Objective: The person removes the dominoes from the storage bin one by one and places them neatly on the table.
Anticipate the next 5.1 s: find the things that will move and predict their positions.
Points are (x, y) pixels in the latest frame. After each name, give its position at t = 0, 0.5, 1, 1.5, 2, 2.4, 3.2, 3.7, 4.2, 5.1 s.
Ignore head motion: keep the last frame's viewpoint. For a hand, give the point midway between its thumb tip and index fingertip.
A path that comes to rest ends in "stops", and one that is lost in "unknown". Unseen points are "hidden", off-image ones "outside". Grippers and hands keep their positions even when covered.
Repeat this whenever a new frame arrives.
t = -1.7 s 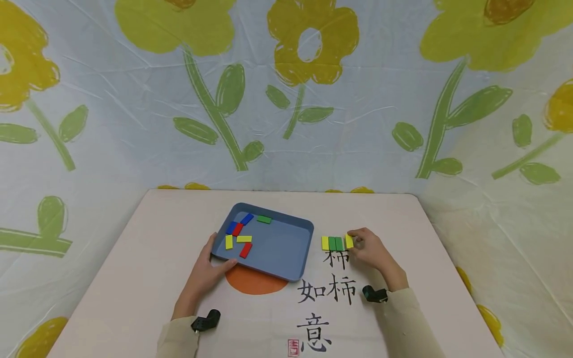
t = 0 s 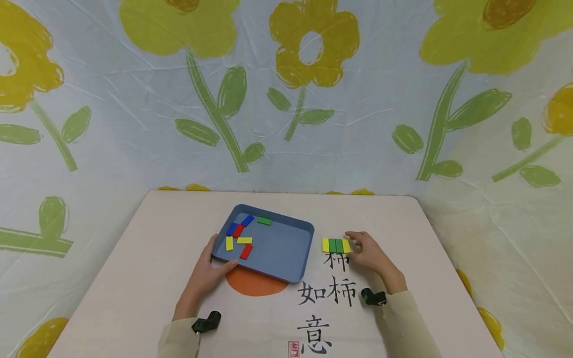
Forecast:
blue domino: (247, 221) (247, 221) (247, 221) (247, 221) (247, 221) (247, 221) (243, 222) (255, 233) stops
right hand: (348, 244) (339, 225) (303, 221) (279, 223) (265, 226) (259, 228) (242, 229) (252, 235) stops

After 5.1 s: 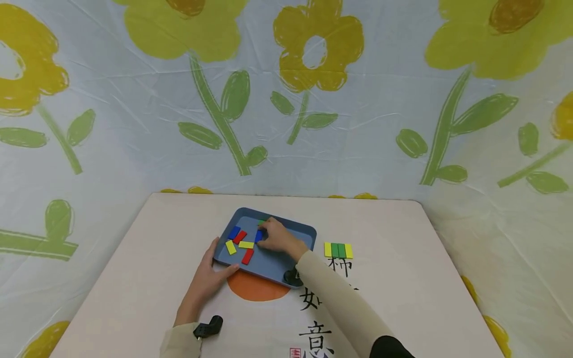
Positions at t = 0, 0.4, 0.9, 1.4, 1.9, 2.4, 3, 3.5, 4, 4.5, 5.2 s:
blue domino: (259, 236) (269, 232) (298, 227) (331, 231) (354, 239) (358, 246) (356, 250) stops
right hand: (257, 237) (267, 233) (296, 228) (331, 232) (355, 240) (358, 248) (357, 252) (357, 253) (358, 253) (358, 251) (342, 228)

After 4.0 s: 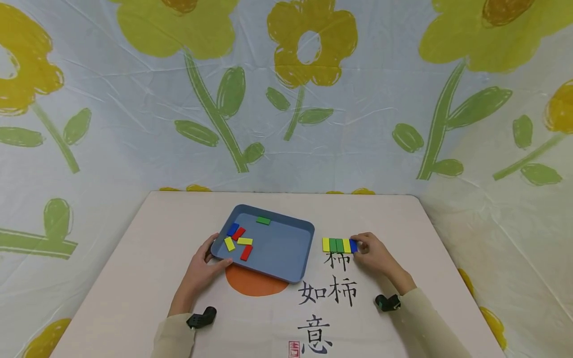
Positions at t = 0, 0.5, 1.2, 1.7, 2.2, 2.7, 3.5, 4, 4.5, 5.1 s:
right hand: (355, 248) (356, 246) (339, 223) (303, 218) (271, 221) (252, 229) (247, 244) (243, 237) (243, 237) (249, 234)

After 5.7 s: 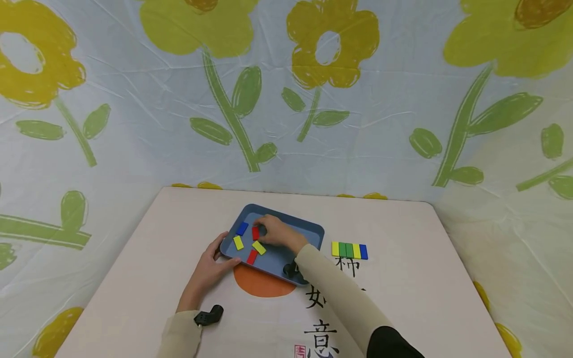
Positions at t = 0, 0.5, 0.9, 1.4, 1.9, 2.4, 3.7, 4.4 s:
red domino: (256, 233) (258, 233) (263, 234) (278, 234) (306, 236) (332, 243) (374, 254) (372, 252)
right hand: (255, 233) (256, 236) (261, 236) (277, 235) (306, 239) (332, 245) (376, 256) (373, 254)

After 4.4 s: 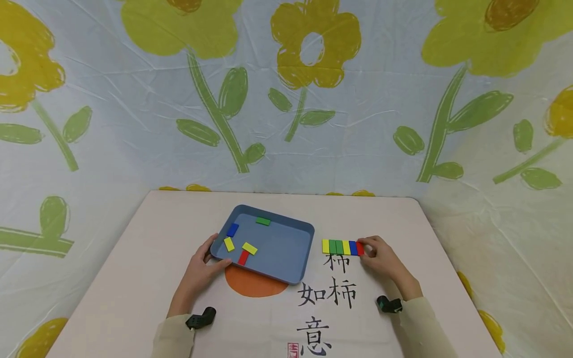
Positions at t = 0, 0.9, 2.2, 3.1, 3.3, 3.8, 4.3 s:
right hand: (362, 250) (362, 250) (326, 215) (271, 221) (267, 223) (266, 228) (267, 233)

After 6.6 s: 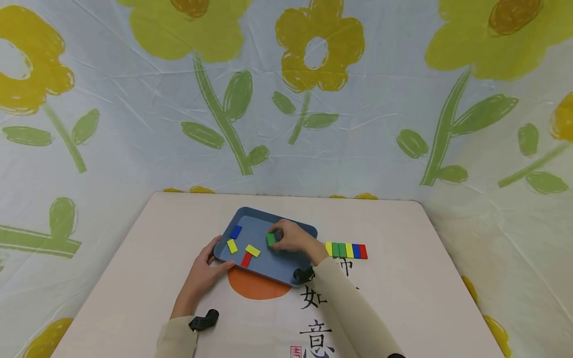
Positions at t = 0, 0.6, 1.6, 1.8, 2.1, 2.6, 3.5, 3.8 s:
green domino: (271, 240) (295, 236) (355, 240) (361, 244) (368, 248) stops
right hand: (270, 241) (295, 238) (356, 242) (362, 246) (369, 251) stops

